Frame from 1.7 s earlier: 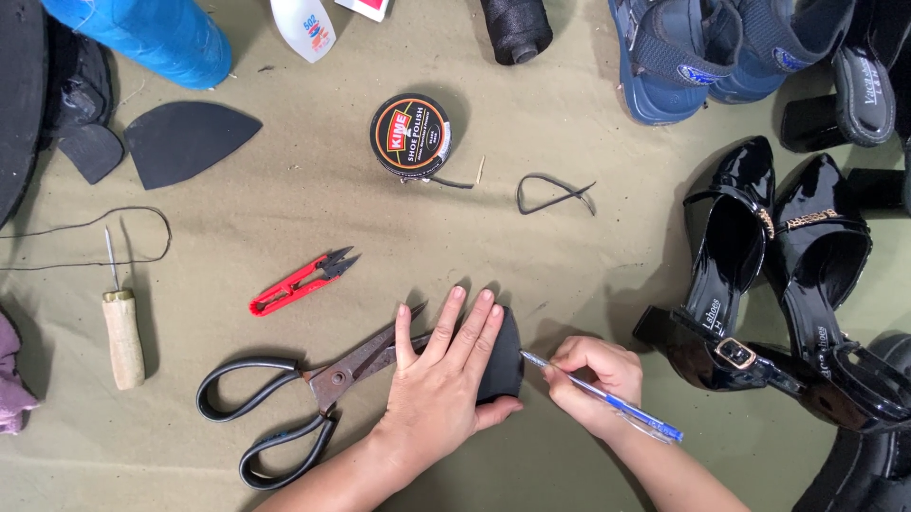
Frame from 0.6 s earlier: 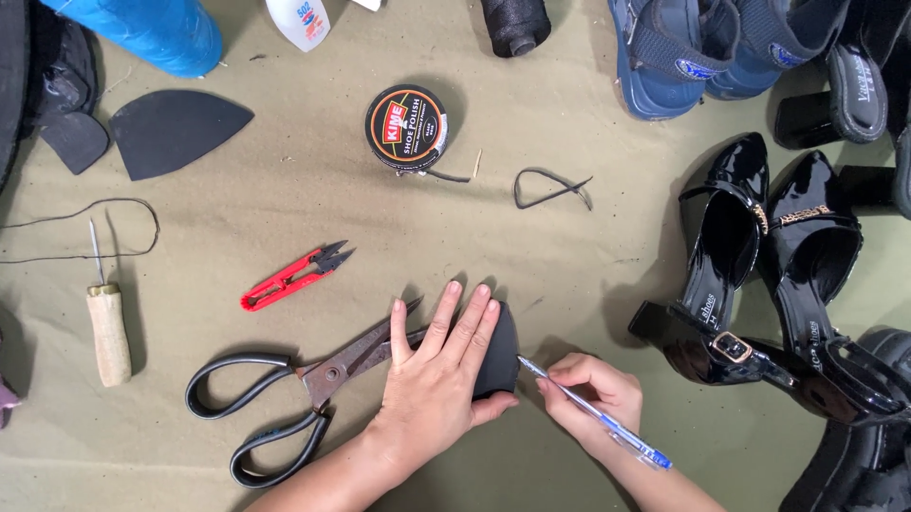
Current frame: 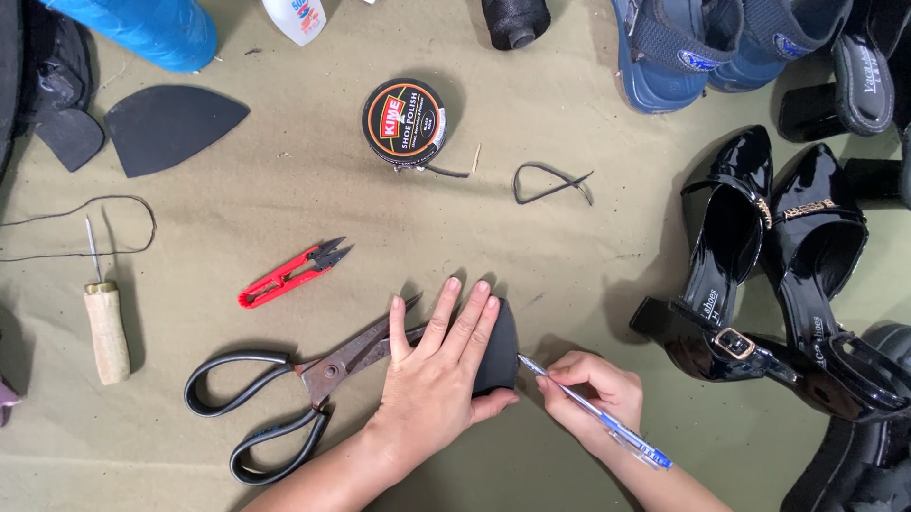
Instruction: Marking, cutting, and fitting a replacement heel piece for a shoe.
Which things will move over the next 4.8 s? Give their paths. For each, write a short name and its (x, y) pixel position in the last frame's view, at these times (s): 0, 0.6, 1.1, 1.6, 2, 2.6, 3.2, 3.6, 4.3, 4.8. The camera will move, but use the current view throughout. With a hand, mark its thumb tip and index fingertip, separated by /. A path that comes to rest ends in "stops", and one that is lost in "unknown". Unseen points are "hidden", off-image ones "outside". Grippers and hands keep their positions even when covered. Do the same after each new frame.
blue and clear ballpoint pen: (594, 412) (595, 414) (599, 422) (602, 426) (600, 426) (603, 418) (594, 397) (588, 368) (582, 367) (581, 367)
right hand: (539, 380)/(555, 387) (539, 381)/(560, 392) (543, 389)/(562, 401) (543, 391)/(565, 406) (539, 394)/(563, 409) (547, 389)/(566, 403) (542, 370)/(555, 375) (536, 344)/(550, 351) (532, 336)/(543, 346) (531, 335)/(543, 346)

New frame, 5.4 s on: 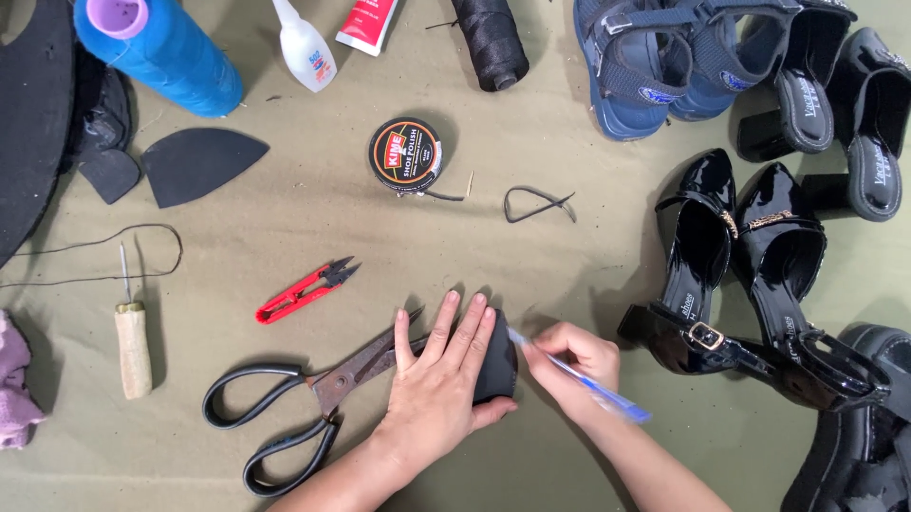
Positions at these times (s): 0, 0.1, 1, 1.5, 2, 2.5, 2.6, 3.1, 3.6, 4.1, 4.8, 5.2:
blue and clear ballpoint pen: (578, 375) (613, 392) (576, 362) (568, 306) stops
black pointed rubber sole piece: (492, 363) (492, 363) (492, 363) (489, 372) (569, 313) (564, 347) (558, 355) (539, 352) (560, 354) (591, 333) (600, 340) (591, 343)
large rusty scissors with black handles: (336, 385) (336, 385) (336, 385) (336, 385) (336, 385) (336, 385) (336, 385) (336, 385) (336, 385) (347, 376) (327, 376) (323, 406)
left hand: (515, 405)/(489, 311) (515, 407)/(489, 313) (380, 351)/(380, 313) (391, 343)/(395, 306) (399, 350)/(408, 318) (460, 400)/(478, 383) (467, 402)/(479, 387) (470, 384)/(467, 398) (478, 398)/(493, 404) (339, 409)/(325, 363) (277, 473)/(290, 412) (364, 505)/(334, 432)
right hand: (530, 350)/(546, 363) (546, 373)/(569, 383) (579, 370)/(571, 347) (500, 402)/(466, 320) (542, 355)/(563, 337) (536, 384)/(547, 343) (531, 387)/(542, 347) (574, 385)/(557, 358) (533, 377)/(520, 355) (568, 366)/(562, 332) (572, 383)/(578, 357) (590, 415)/(572, 348)

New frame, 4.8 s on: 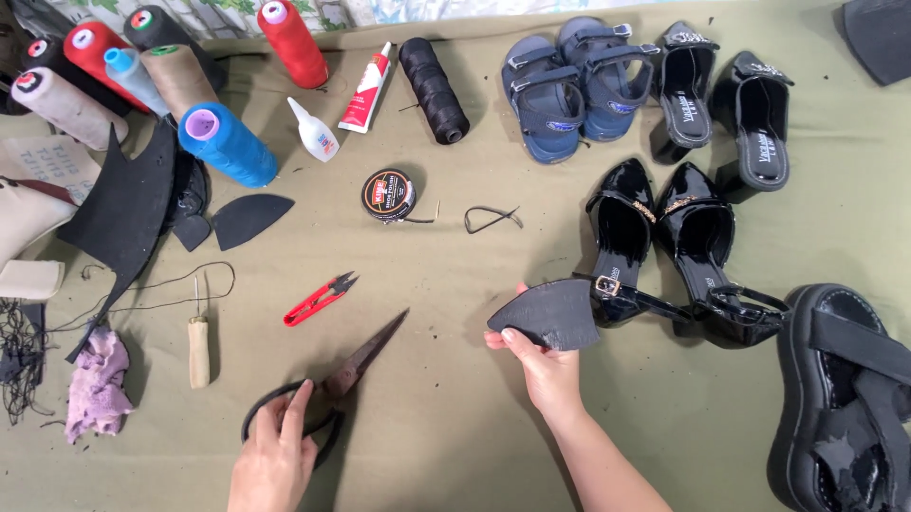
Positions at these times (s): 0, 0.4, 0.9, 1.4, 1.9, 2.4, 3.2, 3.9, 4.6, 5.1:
black pointed rubber sole piece: (549, 316) (544, 321) (540, 326) (536, 333) (556, 323) (563, 334) (552, 337) (553, 341) (555, 352) (559, 353)
large rusty scissors with black handles: (342, 381) (334, 396) (370, 388) (381, 403) (401, 400) (452, 393) (467, 395) (470, 396) stops
left hand: (295, 443)/(304, 387) (356, 449)/(334, 395) (391, 426)/(373, 380) (387, 442)/(379, 387) (382, 454)/(383, 379) (432, 440)/(412, 366) (438, 448)/(432, 368) (444, 450)/(436, 372) (434, 453)/(438, 376) (423, 450)/(441, 377)
right hand: (506, 333)/(511, 314) (521, 355)/(505, 307) (572, 334)/(515, 290) (616, 340)/(510, 292) (522, 340)/(518, 308) (510, 350)/(511, 329) (507, 362)/(519, 312) (503, 372)/(521, 320) (495, 377)/(528, 314) (497, 376)/(530, 313)

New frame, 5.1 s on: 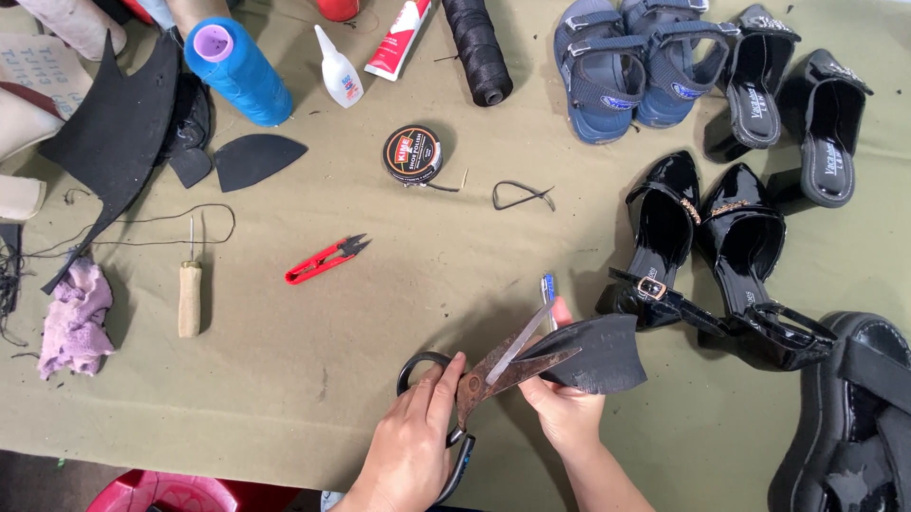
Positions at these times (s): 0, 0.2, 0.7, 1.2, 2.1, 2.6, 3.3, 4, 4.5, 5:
black pointed rubber sole piece: (589, 354) (591, 355) (592, 347) (589, 349) (587, 357) (597, 359) (590, 356) (605, 357) (592, 344) (572, 368)
left hand: (425, 434)/(455, 361) (427, 434)/(457, 363) (438, 437)/(453, 355) (435, 437)/(457, 356) (438, 430)/(458, 357) (437, 430)/(464, 359) (447, 439)/(464, 355) (448, 430)/(476, 354) (453, 433)/(469, 357) (422, 444)/(454, 365)
right hand: (518, 369)/(561, 305) (518, 367)/(563, 306) (527, 361)/(526, 352) (522, 366)/(522, 356) (516, 377)/(528, 363) (521, 375)/(533, 359) (531, 369)/(534, 357) (542, 360)/(553, 348) (609, 371)/(593, 319) (602, 382)/(567, 344)

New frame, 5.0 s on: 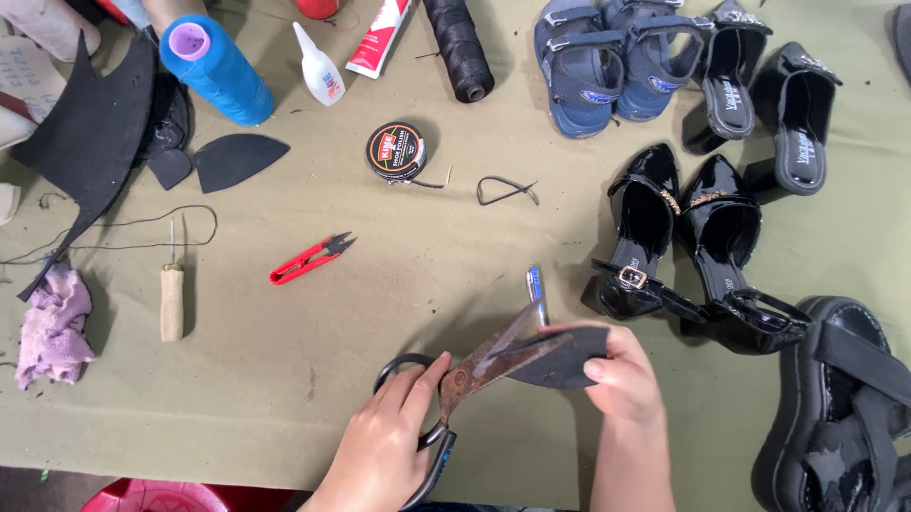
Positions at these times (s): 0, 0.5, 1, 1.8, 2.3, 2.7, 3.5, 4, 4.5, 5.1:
black pointed rubber sole piece: (558, 357) (572, 349) (576, 350) (583, 351) (576, 358) (582, 359) (584, 357) (583, 357) (586, 357) (580, 364)
large rusty scissors with black handles: (460, 381) (470, 378) (474, 377) (478, 377) (476, 376) (481, 376) stops
left hand: (412, 438)/(442, 358) (437, 436)/(453, 352) (431, 434)/(452, 349) (431, 423)/(456, 348) (428, 438)/(451, 346) (436, 434)/(458, 348) (441, 431)/(460, 351) (438, 422)/(463, 345) (439, 423)/(465, 349) (441, 429)/(462, 346)
right hand: (588, 370)/(553, 334) (565, 354)/(550, 324) (523, 358)/(536, 339) (527, 361)/(540, 337) (521, 367)/(525, 349) (523, 366)/(532, 351) (539, 359)/(543, 343) (538, 360)/(538, 347) (538, 359)/(545, 341) (533, 362)/(527, 352)

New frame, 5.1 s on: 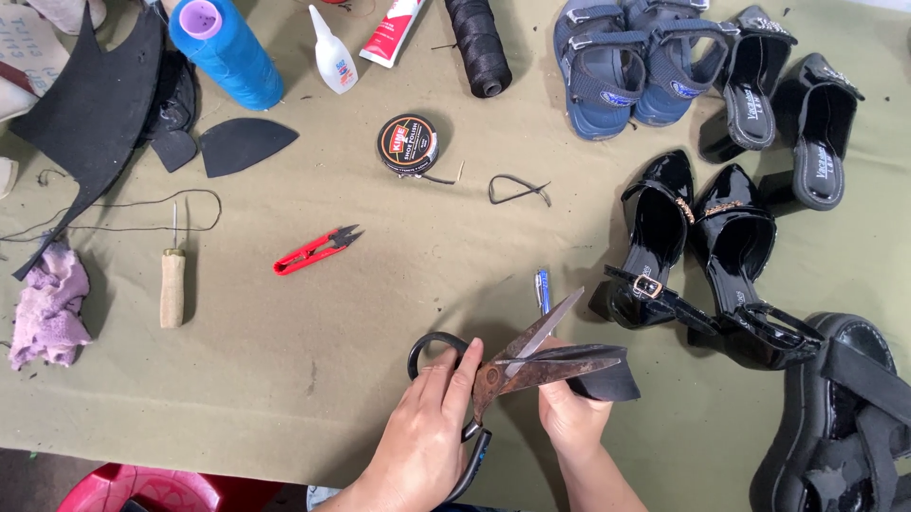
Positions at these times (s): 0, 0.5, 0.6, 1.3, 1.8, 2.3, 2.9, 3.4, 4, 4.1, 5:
black pointed rubber sole piece: (591, 371) (594, 370) (592, 369) (588, 367) (587, 361) (553, 381) (552, 389) (536, 384) (533, 383) (533, 381) (523, 385)
large rusty scissors with black handles: (492, 378) (494, 380) (494, 379) (493, 379) (487, 379) (479, 388) (484, 395) (472, 388) stops
left hand: (444, 429)/(471, 347) (442, 423)/(474, 350) (443, 423)/(474, 353) (445, 426)/(472, 347) (446, 429)/(471, 348) (420, 438)/(461, 361) (419, 432)/(465, 366) (410, 429)/(453, 355) (409, 410)/(456, 352) (409, 413)/(457, 354) (401, 421)/(452, 352)
right hand: (542, 367)/(537, 356) (544, 365)/(548, 351) (544, 366)/(548, 349) (537, 365)/(538, 351) (548, 366)/(546, 336) (570, 381)/(554, 371) (545, 391)/(539, 375) (528, 381)/(518, 381) (527, 370)/(517, 371) (525, 368)/(515, 376) (515, 370)/(506, 375)

